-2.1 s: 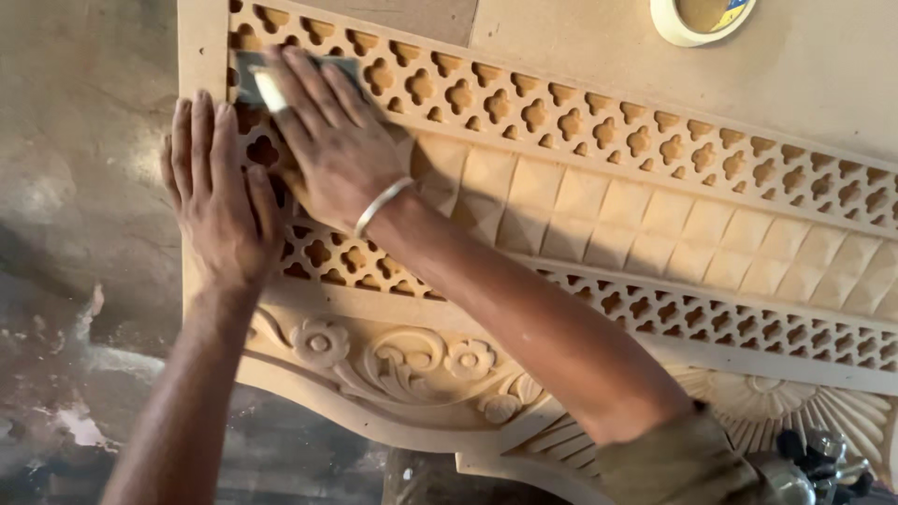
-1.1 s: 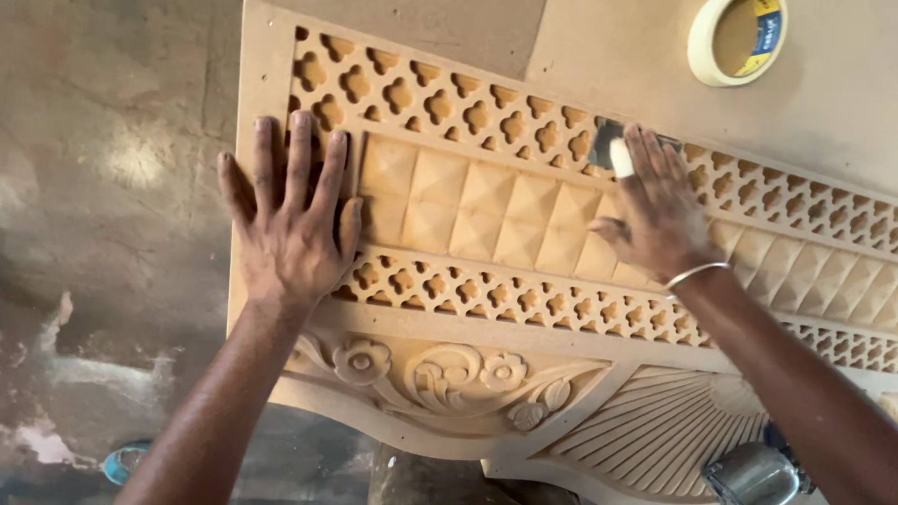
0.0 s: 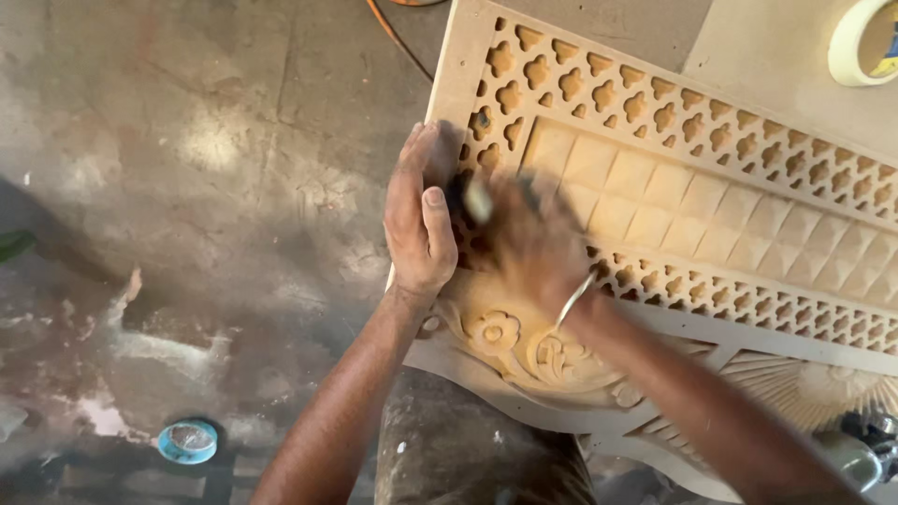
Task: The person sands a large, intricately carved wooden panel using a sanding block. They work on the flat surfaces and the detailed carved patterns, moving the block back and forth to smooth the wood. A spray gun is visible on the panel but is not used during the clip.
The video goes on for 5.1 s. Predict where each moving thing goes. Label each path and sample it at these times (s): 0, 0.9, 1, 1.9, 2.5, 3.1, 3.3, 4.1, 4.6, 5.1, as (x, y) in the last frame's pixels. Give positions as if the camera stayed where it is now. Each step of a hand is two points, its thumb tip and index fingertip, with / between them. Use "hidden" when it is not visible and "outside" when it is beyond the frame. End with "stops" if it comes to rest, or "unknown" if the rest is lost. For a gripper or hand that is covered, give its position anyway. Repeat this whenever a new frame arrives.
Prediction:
dark grey sandpaper piece with pale backing: (491, 196) (492, 200) (486, 182) (461, 226) (514, 107) (601, 253) (656, 269) (727, 307) (670, 298) (622, 375)
metal spray gun with orange hose: (853, 456) (853, 456) (853, 456) (853, 456) (853, 456) (853, 456) (853, 456) (853, 455) (808, 413) outside
left hand: (429, 181)/(425, 124) (383, 229)/(380, 201) (393, 224)/(385, 199) (398, 218)/(394, 213) (397, 215)/(395, 219) (412, 216)/(409, 221) (412, 215)/(406, 218) (695, 327)/(720, 287) (659, 316)/(655, 295) (617, 395)/(616, 375)
right hand: (478, 260)/(487, 202) (496, 223)/(466, 228) (491, 195)/(468, 200) (496, 200)/(454, 206) (485, 211)/(490, 115) (500, 297)/(560, 243) (596, 311)/(631, 259) (893, 465)/outside (864, 443)/(869, 413) outside

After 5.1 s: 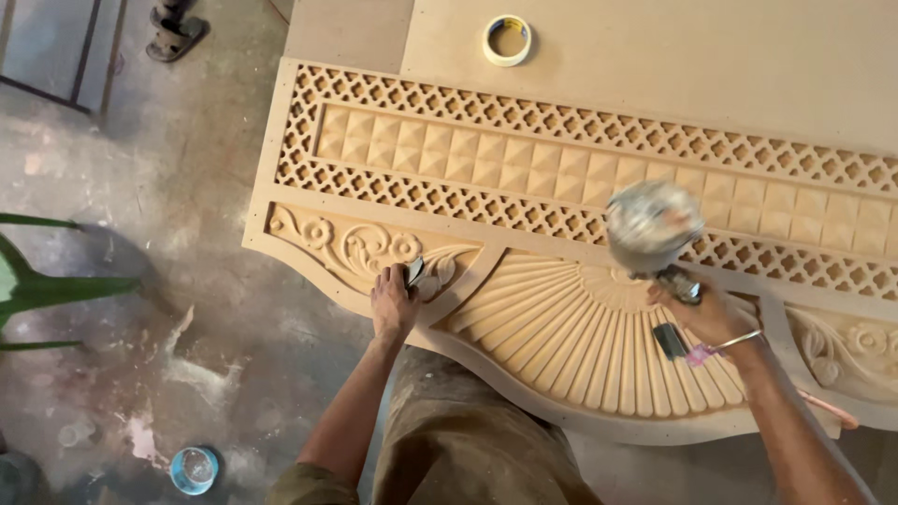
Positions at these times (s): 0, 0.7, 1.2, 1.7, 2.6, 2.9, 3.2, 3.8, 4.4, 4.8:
dark grey sandpaper piece with pale backing: (413, 274) (423, 280) (418, 279) (335, 236) (306, 199) (307, 199) (309, 198) (312, 200) (379, 184) (433, 188)
metal spray gun with orange hose: (662, 250) (724, 451) (534, 314) (370, 150) (287, 17) (365, 40) (443, 71) (331, 100) (371, 111) (565, 145)
left hand: (413, 292)/(406, 272) (406, 283)/(424, 254) (404, 284)/(421, 253) (325, 240)/(326, 208) (303, 207)/(287, 169) (305, 210)/(288, 169) (306, 208)/(289, 169) (312, 212)/(292, 173) (365, 193)/(366, 148) (420, 186)/(418, 150)
right hand: (647, 288)/(650, 279) outside/(737, 490) (504, 363)/(525, 338) (388, 204)/(392, 207) (317, 80)/(327, 79) (387, 106)/(397, 103) (442, 133)/(450, 137) (357, 158)/(366, 157) (388, 172)/(391, 167) (542, 198)/(542, 204)

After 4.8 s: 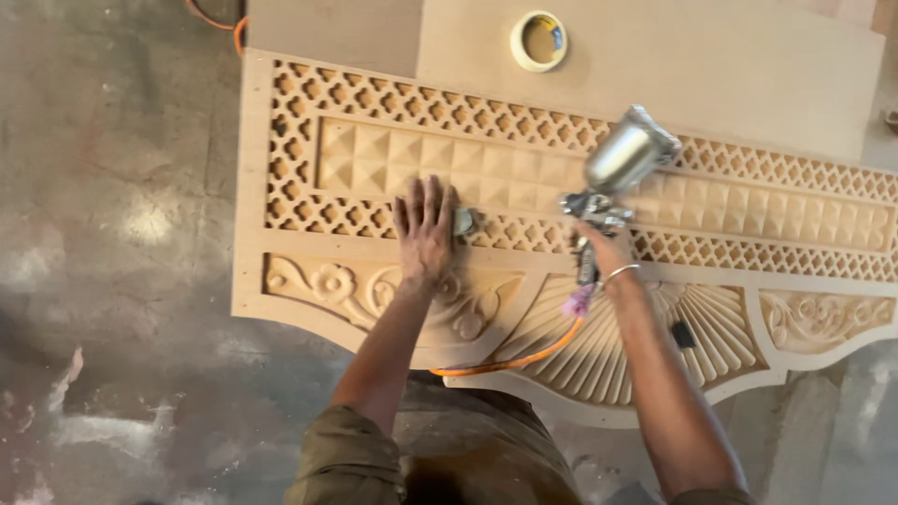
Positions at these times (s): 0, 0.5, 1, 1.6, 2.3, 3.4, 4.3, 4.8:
dark grey sandpaper piece with pale backing: (463, 222) (494, 212) (495, 214) (635, 228) (748, 230) (757, 231) (743, 229) (747, 233)
metal spray gun with orange hose: (615, 177) (581, 141) (687, 150) (731, 189) outside outside outside (876, 257)
left hand: (444, 218)/(443, 179) (497, 220)/(479, 184) (497, 219)/(478, 183) (629, 234)/(628, 198) (746, 238)/(746, 200) (749, 238)/(759, 200) (736, 239)/(744, 199) (737, 237)/(755, 205)
right hand: (577, 224)/(573, 228) (562, 199)/(561, 198) (648, 191)/(648, 191) (727, 243)/(720, 229) (884, 250)/(885, 249) outside outside (845, 290)/(839, 286)

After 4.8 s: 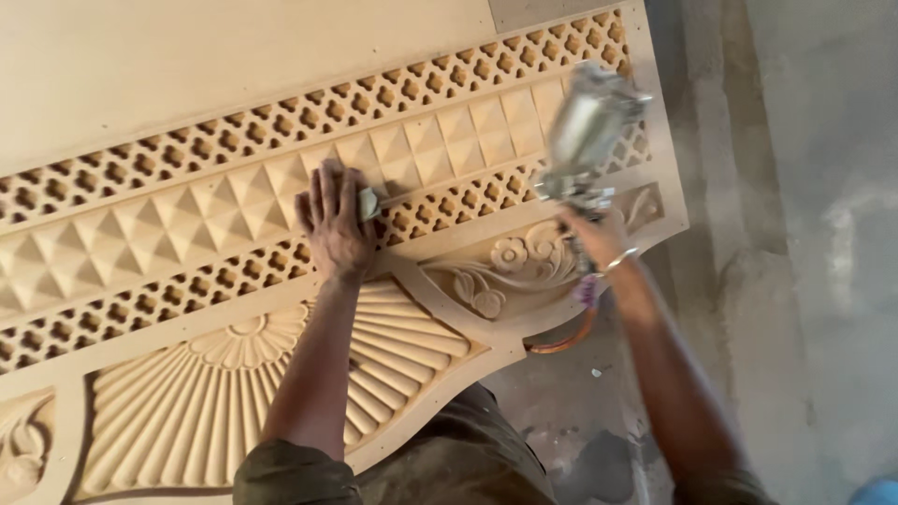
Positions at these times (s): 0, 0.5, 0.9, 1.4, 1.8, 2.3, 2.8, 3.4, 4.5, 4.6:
dark grey sandpaper piece with pale backing: (368, 205) (349, 300) (153, 351) outside outside outside outside (15, 485) (204, 437) (235, 447)
metal spray gun with orange hose: (586, 151) (382, 200) (177, 268) outside outside outside outside (97, 371) (273, 431) (318, 419)
left hand: (363, 213)/(348, 168) (342, 301)/(337, 265) (151, 371)/(123, 330) outside outside outside outside (29, 491)/outside (216, 442)/(173, 413) (237, 448)/(197, 418)
right hand: (562, 212)/(565, 206) (374, 269)/(376, 273) (174, 325)/(183, 324) outside outside outside (15, 489)/(28, 482) (126, 433)/(141, 430) (301, 485)/(312, 470) (333, 475)/(340, 459)

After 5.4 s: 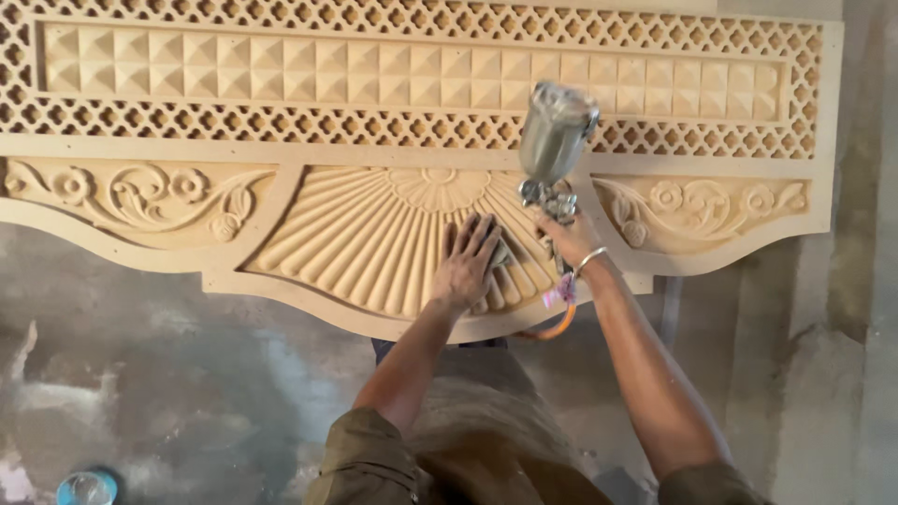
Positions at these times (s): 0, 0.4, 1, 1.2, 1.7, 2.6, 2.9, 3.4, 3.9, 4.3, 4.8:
dark grey sandpaper piece with pale backing: (498, 254) (498, 248) (564, 250) (571, 241) (641, 230) (702, 217) (694, 216) (622, 226) (688, 210) (746, 196) outside
metal spray gun with orange hose: (553, 161) (620, 211) (632, 179) (630, 146) (796, 177) (862, 126) outside (617, 146) (556, 170) (564, 168) (564, 168)
left hand: (490, 261)/(497, 224) (488, 262)/(493, 217) (556, 260)/(564, 224) (559, 250)/(566, 213) (632, 239)/(644, 201) (697, 223)/(709, 188) (685, 227)/(695, 182) (629, 227)/(622, 209) (562, 249)/(563, 245) (736, 176)/(734, 170) outside
right hand: (536, 215)/(540, 215) (615, 262)/(615, 262) (614, 232)/(613, 227) (607, 202)/(605, 205) (747, 226)/(742, 230) (813, 177)/(807, 180) (832, 88)/(827, 91) (650, 187)/(644, 155) (580, 224)/(578, 182) (796, 201)/(800, 160) outside

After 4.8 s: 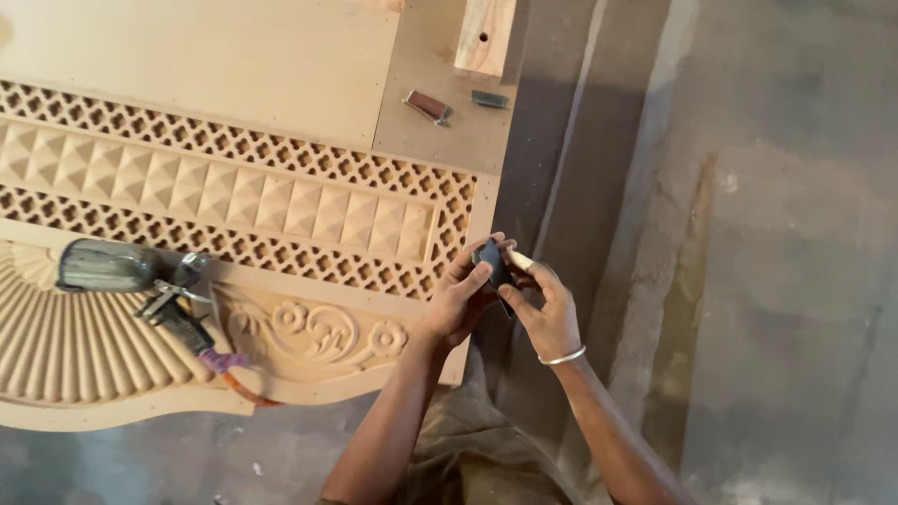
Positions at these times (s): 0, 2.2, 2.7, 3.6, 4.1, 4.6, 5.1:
dark grey sandpaper piece with pale backing: (488, 265) (484, 21) hidden hidden hidden (491, 145) hidden
reddish-brown folded sandpaper: (428, 107) (349, 279) (332, 286) stops
left hand: (485, 267)/(497, 240) (392, 208)/(356, 201) (439, 74)/(415, 61) (431, 77)/(419, 60) (435, 80)/(422, 61) (364, 151)/(335, 139) (356, 184)/(325, 179)
right hand: (501, 288)/(513, 254) (486, 85)/(476, 27) (481, 24)/outside outside (552, 5)/outside (518, 173)/(485, 146) (481, 197)/(444, 163)

